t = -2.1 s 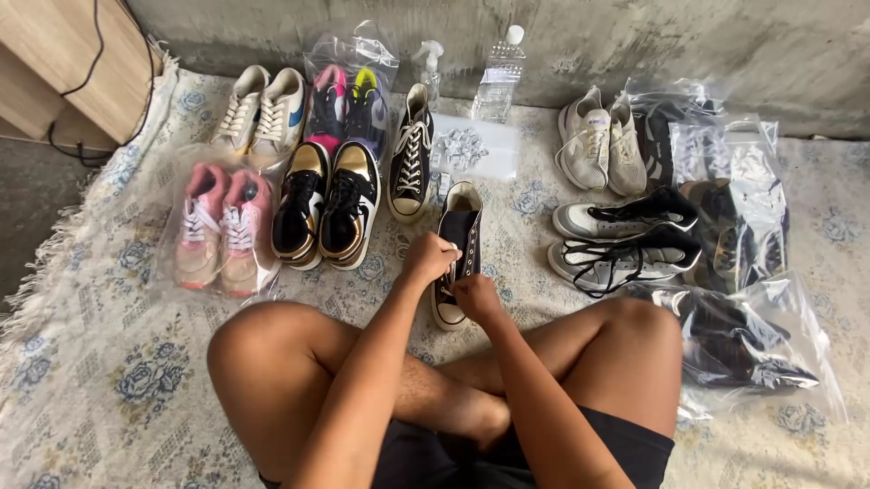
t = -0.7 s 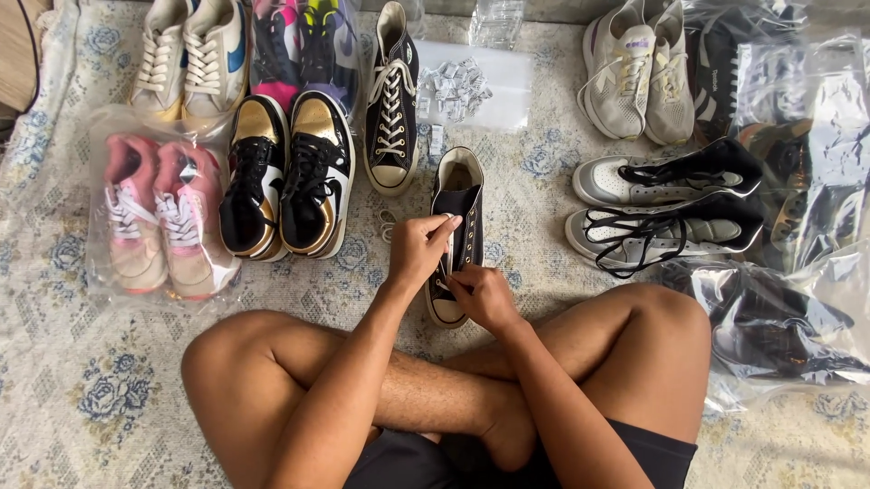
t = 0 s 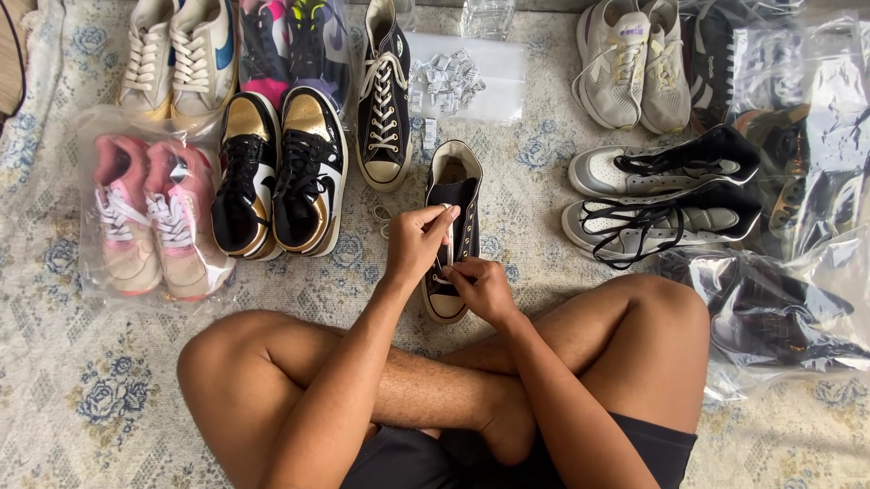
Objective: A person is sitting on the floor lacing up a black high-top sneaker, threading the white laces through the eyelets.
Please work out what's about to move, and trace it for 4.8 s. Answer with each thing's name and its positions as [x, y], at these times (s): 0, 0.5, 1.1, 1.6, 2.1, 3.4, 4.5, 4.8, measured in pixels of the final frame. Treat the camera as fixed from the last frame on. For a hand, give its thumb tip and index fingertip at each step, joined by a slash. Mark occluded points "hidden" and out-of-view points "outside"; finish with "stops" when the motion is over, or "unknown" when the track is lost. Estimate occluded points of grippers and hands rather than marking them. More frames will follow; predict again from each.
white shoelace: [449, 244] [445, 231] [445, 229] [446, 230] [445, 232] [488, 266] [447, 280] [445, 279]
left hand: [455, 209]/[460, 222] [459, 331]/[455, 294] [458, 329]/[455, 293] [459, 327]/[455, 294] [451, 273]/[449, 271] [340, 246]/[351, 254] [437, 280]/[433, 281] [442, 284]/[437, 283]
right hand: [449, 272]/[445, 278] [453, 268]/[447, 272] [453, 266]/[447, 267] [453, 260]/[452, 272] [459, 252]/[457, 264] [712, 216]/[684, 239] [460, 280]/[461, 280] [452, 278]/[451, 281]

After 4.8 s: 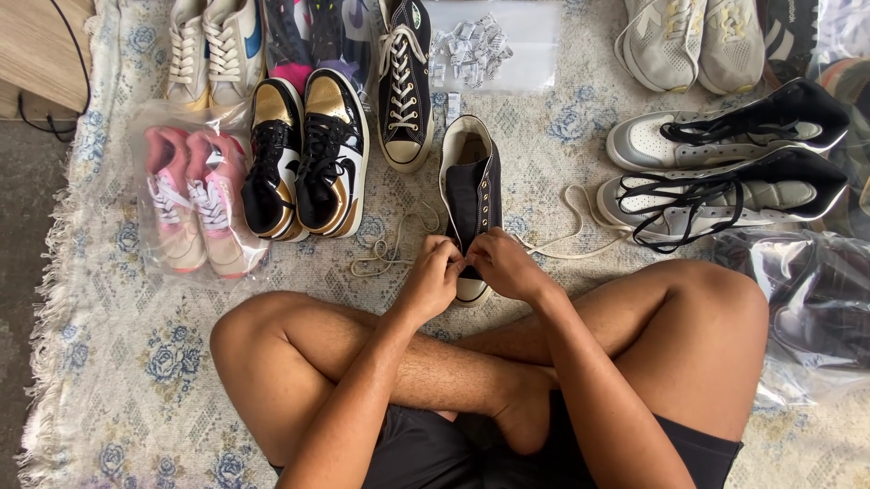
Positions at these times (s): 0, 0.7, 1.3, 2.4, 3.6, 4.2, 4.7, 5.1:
white shoelace: [465, 261] [467, 266] [471, 264] [494, 250] [422, 233] [408, 237] [488, 259] [474, 264]
left hand: [462, 266]/[457, 264] [423, 307]/[422, 318] [428, 233]/[425, 230] [479, 263]/[474, 262] [472, 266]/[467, 267] [472, 261]/[467, 266] [462, 270]/[460, 262] [464, 272]/[458, 268]
right hand: [472, 260]/[472, 263] [493, 249]/[494, 259] [505, 230]/[508, 248] [523, 233]/[527, 258] [268, 93]/[263, 105] [240, 104]/[240, 116] [528, 144]/[530, 175] [492, 280]/[499, 259]

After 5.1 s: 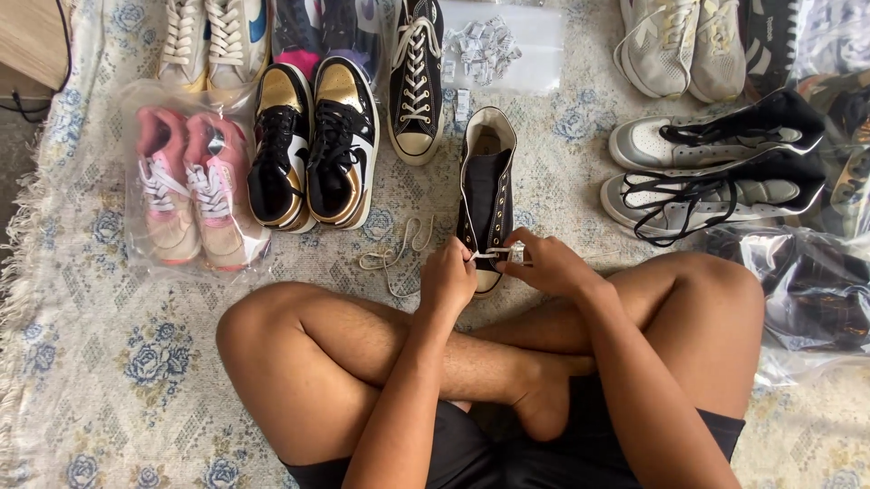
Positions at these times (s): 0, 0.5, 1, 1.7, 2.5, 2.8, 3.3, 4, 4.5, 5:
white shoelace: [485, 254] [488, 255] [484, 252] [482, 266] [501, 248] [494, 246] [495, 243] [477, 247] [503, 246] [486, 248]
left hand: [471, 263]/[466, 260] [472, 255]/[468, 258] [480, 249]/[479, 255] [468, 286]/[474, 293] [497, 240]/[506, 236] [465, 253]/[466, 252] [487, 248]/[494, 225] [421, 264]/[419, 269] [500, 252]/[501, 241] [455, 261]/[453, 261]
right hand: [509, 267]/[513, 248] [515, 272]/[520, 274] [473, 257]/[480, 244] [488, 246]/[487, 245] [502, 233]/[503, 229] [511, 227]/[511, 228] [508, 229]/[508, 229] [505, 230]/[505, 230] [496, 240]/[497, 238] [501, 234]/[502, 234]

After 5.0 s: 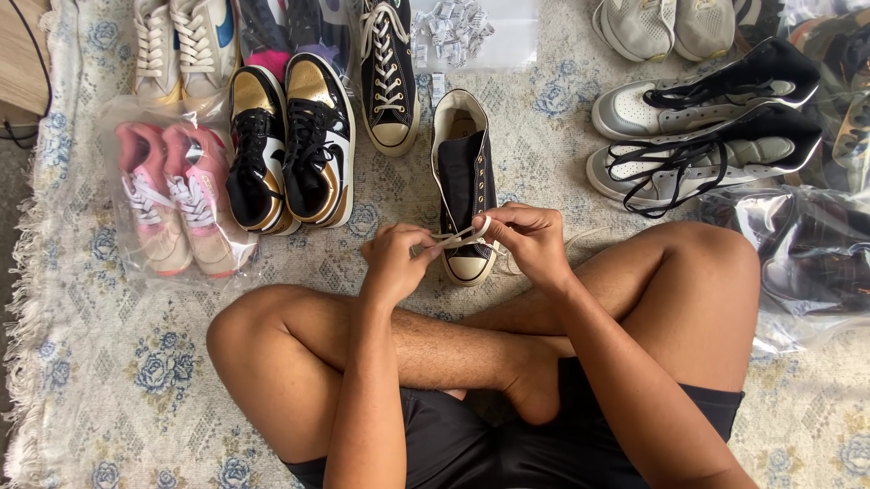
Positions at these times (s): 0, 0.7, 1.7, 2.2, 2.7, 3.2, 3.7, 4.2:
white shoelace: [465, 238] [447, 237] [450, 233] [475, 240] [465, 243] [457, 242] [464, 238] [452, 245]
left hand: [438, 252]/[437, 252] [350, 272]/[353, 271] [366, 267]/[342, 257] [476, 239]/[478, 241] [451, 223]/[456, 232] [452, 221]/[456, 231] [463, 225]/[465, 236] [370, 267]/[352, 269]
right hand: [473, 224]/[474, 224] [482, 216]/[483, 214] [507, 205]/[512, 207] [472, 223]/[474, 222] [497, 199]/[496, 206] [467, 228]/[469, 208] [482, 217]/[480, 215] [522, 198]/[520, 194]

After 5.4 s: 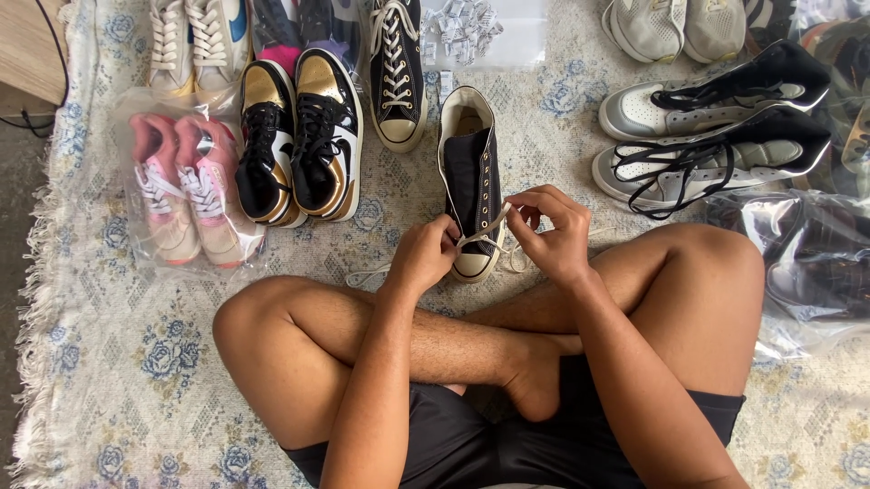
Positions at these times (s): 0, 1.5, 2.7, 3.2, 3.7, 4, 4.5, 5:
white shoelace: [483, 235] [489, 242] [495, 234] [491, 230] [483, 234] [481, 232] [478, 227] [510, 215]
left hand: [453, 253]/[456, 243] [482, 239]/[481, 225] [475, 235]/[479, 230] [465, 233]/[469, 229] [445, 234]/[450, 231] [414, 233]/[420, 229] [368, 258]/[363, 264] [471, 224]/[467, 215]
right hand: [511, 206]/[509, 202] [502, 228]/[504, 220] [521, 194]/[515, 190] [545, 179]/[533, 176] [554, 177]/[539, 172] [573, 167]/[557, 161] [604, 155]/[580, 147] [625, 147]/[590, 138]

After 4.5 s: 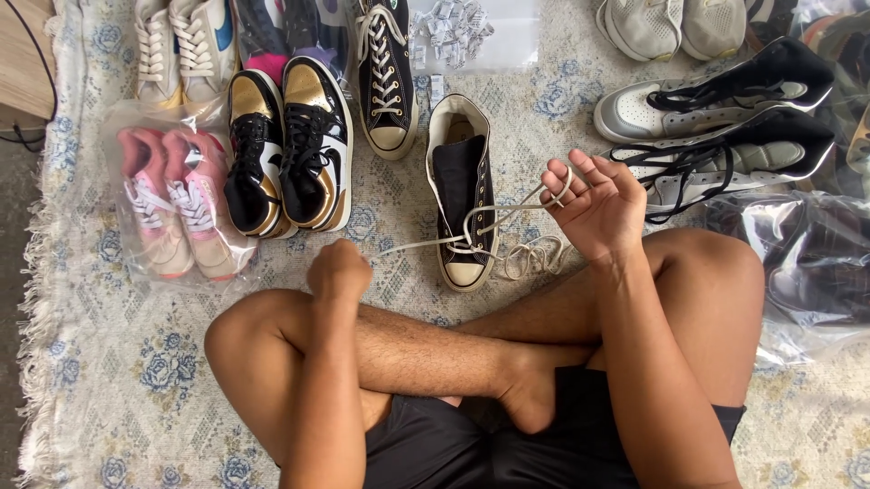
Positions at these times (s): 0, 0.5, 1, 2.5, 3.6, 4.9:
white shoelace: [473, 234] [505, 222] [505, 224] [481, 239] [478, 243] [476, 246]
left hand: [363, 265]/[358, 270] [466, 231]/[462, 221] [467, 245]/[468, 245] [466, 239]/[473, 228] [461, 230]/[460, 232] [463, 235]/[469, 223]
right hand: [602, 160]/[577, 151] [625, 152]/[588, 142] [624, 154]/[589, 146] [494, 241]/[488, 223] [496, 231]/[497, 232] [493, 235]/[494, 229]

